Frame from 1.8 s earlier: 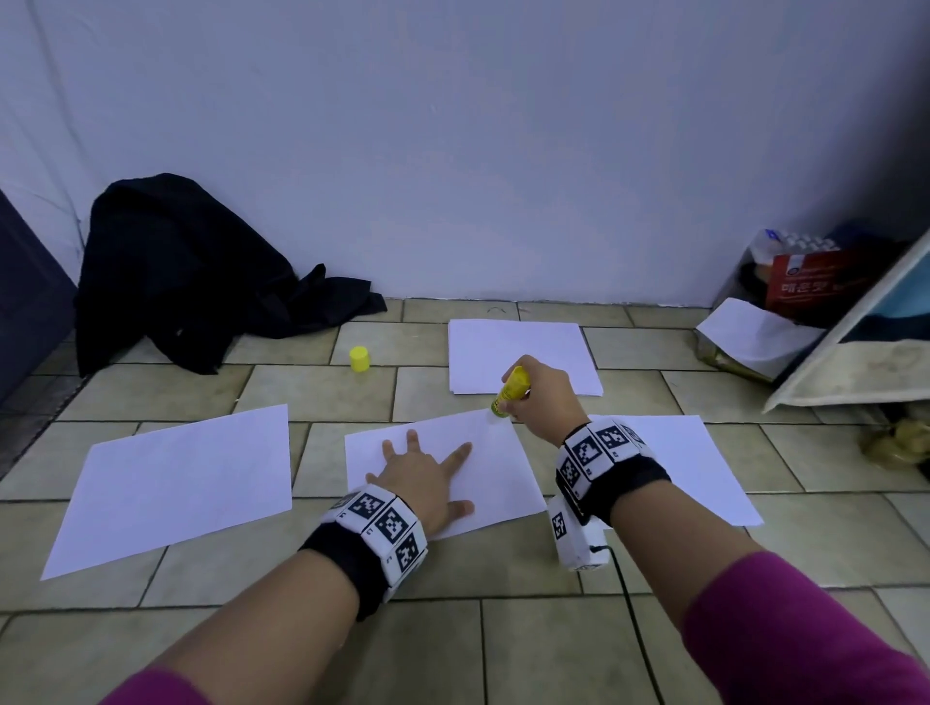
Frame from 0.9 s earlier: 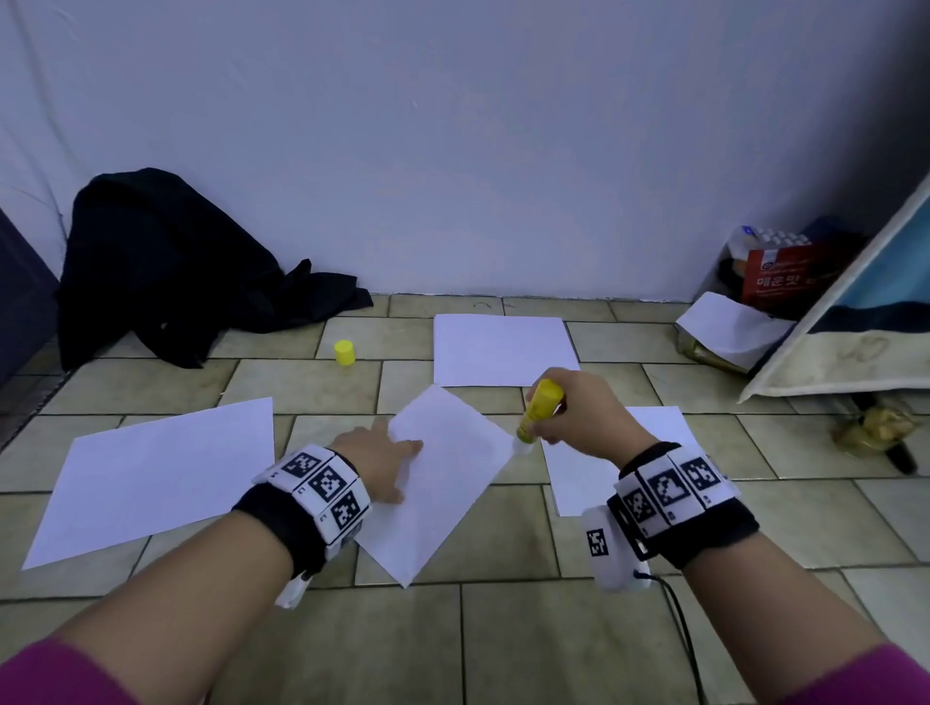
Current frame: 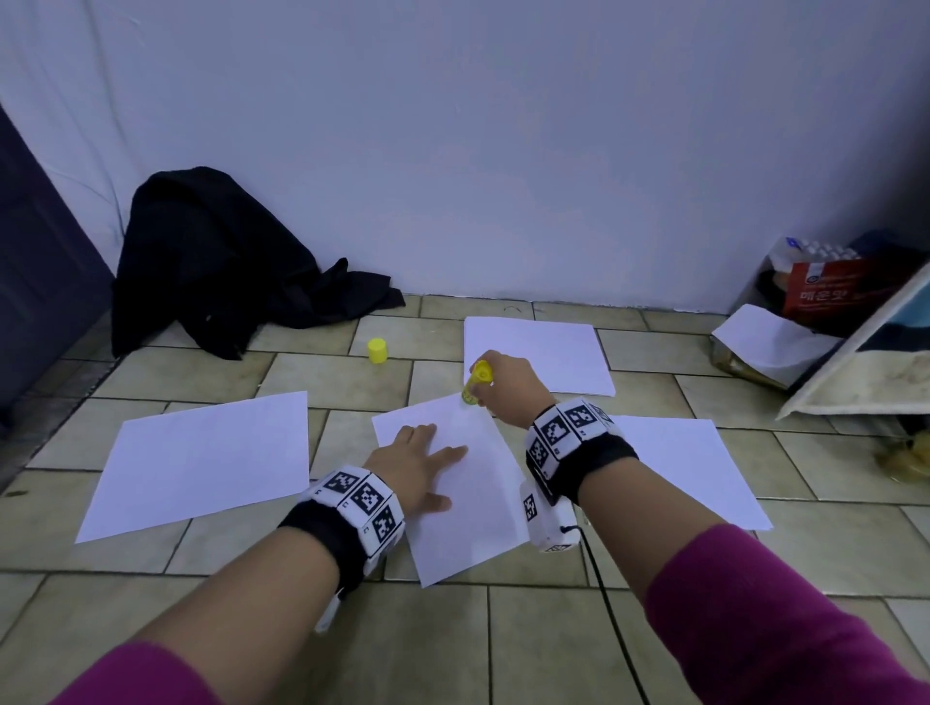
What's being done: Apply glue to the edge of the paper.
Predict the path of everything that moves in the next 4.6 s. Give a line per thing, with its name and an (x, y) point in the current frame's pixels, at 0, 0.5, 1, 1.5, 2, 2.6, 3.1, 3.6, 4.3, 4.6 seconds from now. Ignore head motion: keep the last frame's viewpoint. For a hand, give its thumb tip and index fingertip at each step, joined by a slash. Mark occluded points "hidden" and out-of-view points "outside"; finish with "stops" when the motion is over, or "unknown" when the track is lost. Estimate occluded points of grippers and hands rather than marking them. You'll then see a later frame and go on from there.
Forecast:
yellow glue stick: (478, 381) (529, 457) (584, 426) (529, 386) (501, 384) (531, 437) (536, 406) (459, 386) (511, 441) (559, 468)
white paper sheet: (459, 481) (455, 480) (453, 469) (434, 463) (435, 461) (434, 465) (425, 499) (448, 492) stops
left hand: (450, 497)/(466, 439) (452, 498)/(468, 441) (437, 489)/(443, 440) (449, 484)/(464, 440) (445, 483)/(461, 441) (421, 463)/(462, 443) (445, 501)/(441, 458) (439, 499)/(421, 454) (406, 470)/(422, 447) (402, 474)/(427, 443)
right hand: (474, 385)/(477, 376) (525, 460)/(533, 452) (579, 422)/(585, 421) (522, 386)/(528, 377) (500, 383)/(505, 377) (528, 436)/(534, 429) (531, 401)/(541, 402) (452, 390)/(457, 376) (510, 451)/(515, 439) (554, 464)/(563, 456)

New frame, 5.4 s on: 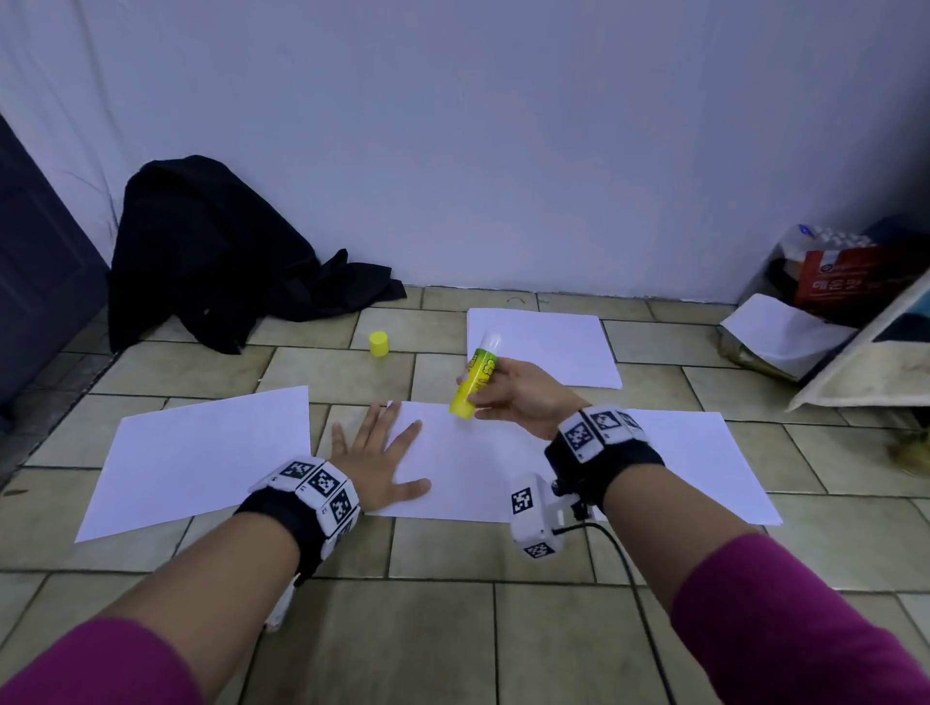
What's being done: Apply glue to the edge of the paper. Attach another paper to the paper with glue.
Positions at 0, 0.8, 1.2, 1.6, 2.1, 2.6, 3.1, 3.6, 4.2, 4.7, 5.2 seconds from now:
yellow glue stick: (475, 375) (397, 351) stops
left hand: (444, 483)/(416, 420) (427, 496)/(402, 415) (424, 497)/(402, 415) (417, 509)/(402, 416) (428, 510)/(404, 414) (429, 515)/(403, 412) unknown
right hand: (468, 396)/(465, 374) (398, 357)/(398, 337) (419, 367)/(429, 333) (581, 498)/(619, 405) (607, 512)/(631, 426) (606, 504)/(632, 425) (607, 498)/(637, 432) (609, 489)/(638, 430) (599, 494)/(618, 459) (593, 520)/(614, 459) (609, 495)/(618, 459)

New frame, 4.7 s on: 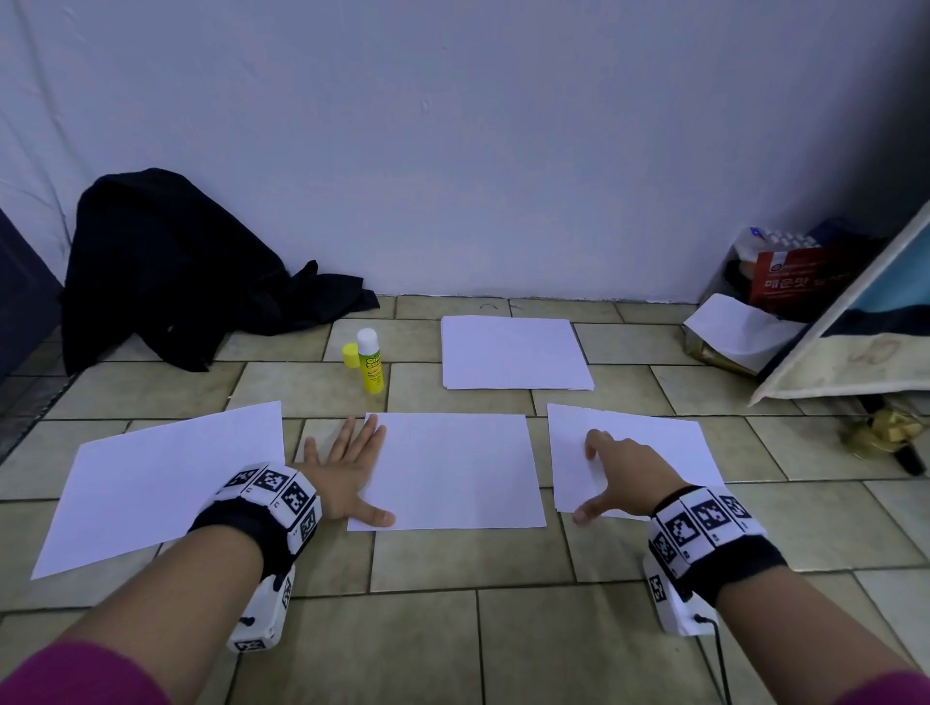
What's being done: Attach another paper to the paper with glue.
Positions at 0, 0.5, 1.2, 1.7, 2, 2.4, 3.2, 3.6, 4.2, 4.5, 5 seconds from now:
white paper sheet: (636, 462) (636, 459) (637, 465) (639, 466) (638, 465) (636, 459) (587, 431) (459, 461) (463, 460) (463, 460) (455, 465)
left hand: (403, 518)/(380, 425) (405, 522)/(381, 426) (401, 523)/(376, 427) (405, 531)/(377, 429) (399, 525)/(377, 428) (413, 526)/(378, 428) (417, 526)/(381, 428) (404, 528)/(376, 432) (416, 520)/(387, 433) (396, 536)/(375, 422) (388, 529)/(367, 424)
right hand: (571, 520)/(589, 459) (585, 494)/(593, 458) (591, 484)/(591, 459) (558, 508)/(570, 462) (568, 477)/(580, 472) (578, 465)/(584, 472) (519, 395)/(526, 427) (400, 434)/(408, 444) (378, 505)/(408, 463) (422, 484)/(414, 472) (403, 481)/(410, 469)

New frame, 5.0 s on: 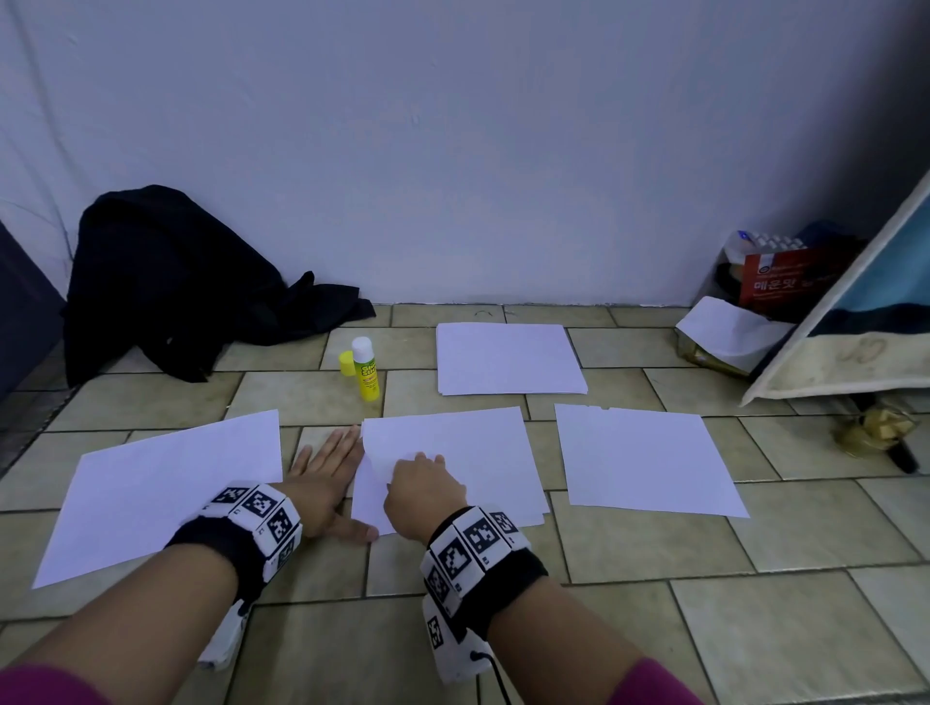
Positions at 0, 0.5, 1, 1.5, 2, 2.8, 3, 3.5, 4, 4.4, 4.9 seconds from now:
right hand: (398, 486)/(406, 474) (398, 487)/(400, 478) (400, 497)/(401, 482) (405, 494)/(383, 467) (391, 498)/(395, 475) (404, 486)/(396, 487) (403, 486)/(394, 489) (404, 483)/(390, 477) (406, 480)/(392, 474) (403, 481)/(396, 484) (384, 498)/(395, 484)

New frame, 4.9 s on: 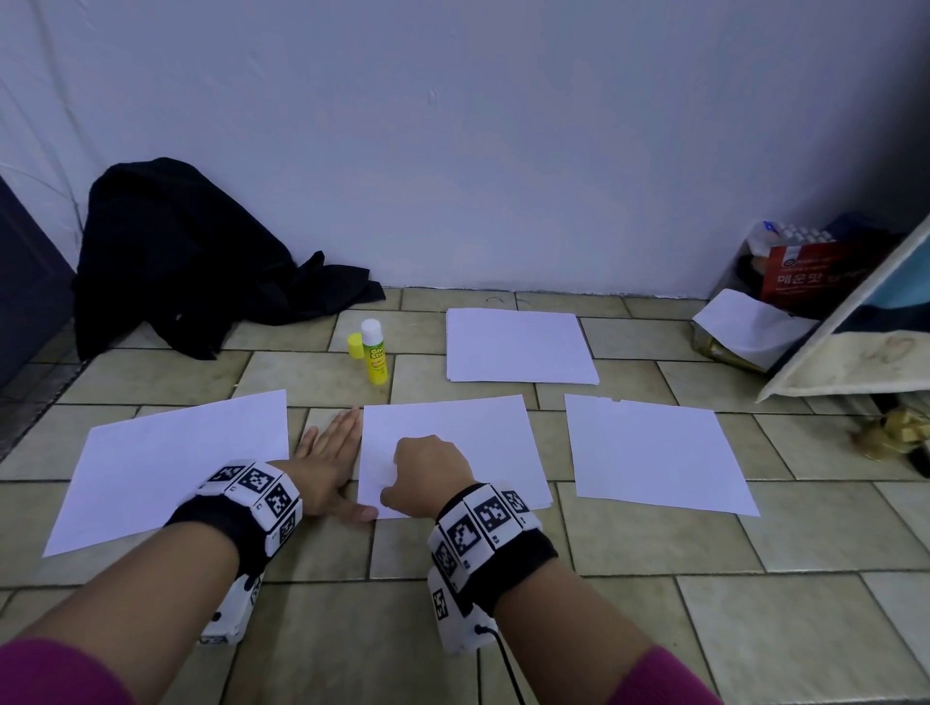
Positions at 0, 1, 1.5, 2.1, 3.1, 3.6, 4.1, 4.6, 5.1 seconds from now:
left hand: (390, 518)/(363, 413) (373, 555)/(366, 410) (393, 502)/(360, 413) (386, 507)/(360, 414) (389, 507)/(361, 415) (387, 507)/(358, 416) (384, 505)/(359, 417) (389, 508)/(359, 416) (388, 514)/(381, 424)
right hand: (390, 482)/(401, 469) (414, 492)/(400, 467) (411, 482)/(401, 460) (479, 445)/(499, 435) (527, 455)/(538, 440) (534, 468)/(546, 470) (532, 470)/(556, 466) (533, 475)/(547, 470) (543, 465)/(536, 442)

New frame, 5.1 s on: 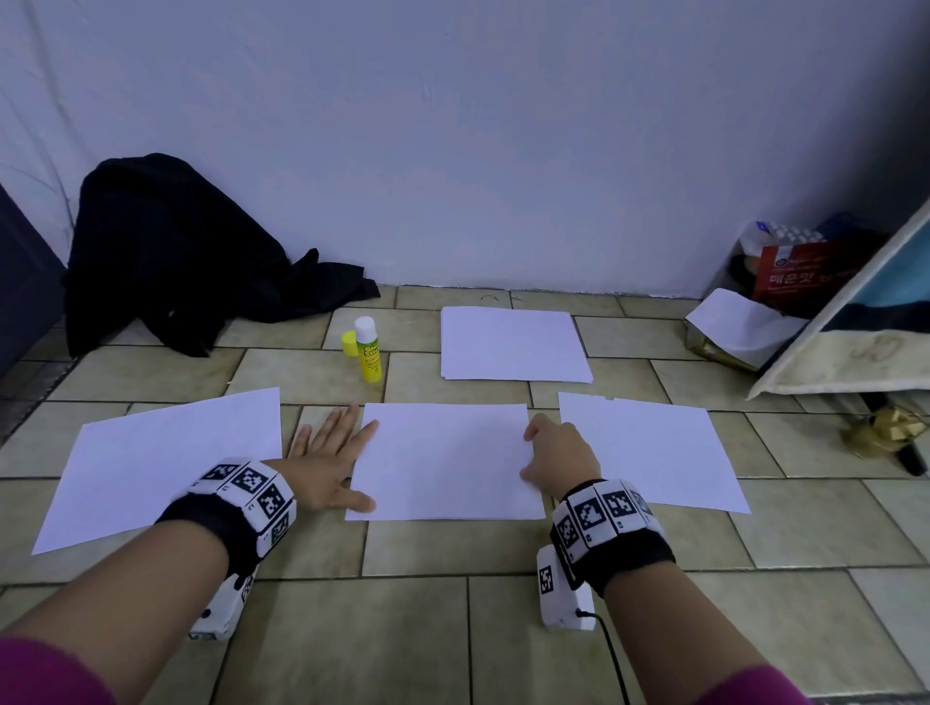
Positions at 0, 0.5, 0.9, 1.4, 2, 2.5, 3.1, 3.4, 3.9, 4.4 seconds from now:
white paper sheet: (446, 461) (445, 461) (445, 461) (445, 461) (448, 484) (440, 498) (443, 498) (457, 482) (438, 464) (437, 462)
left hand: (381, 512)/(375, 422) (373, 507)/(364, 415) (370, 507)/(363, 417) (371, 506)/(365, 416) (410, 483)/(413, 465) (396, 503)/(370, 410) (391, 507)/(365, 416) (385, 464)/(367, 432) (382, 503)/(363, 412) (381, 505)/(362, 416)
right hand: (536, 463)/(529, 440) (517, 449)/(523, 430) (376, 491)/(388, 421) (475, 480)/(523, 402) (440, 462)/(480, 439) (395, 514)/(412, 447) (422, 457)/(453, 393) (441, 449)/(447, 429) (395, 483)/(391, 426) (448, 440)/(435, 402)

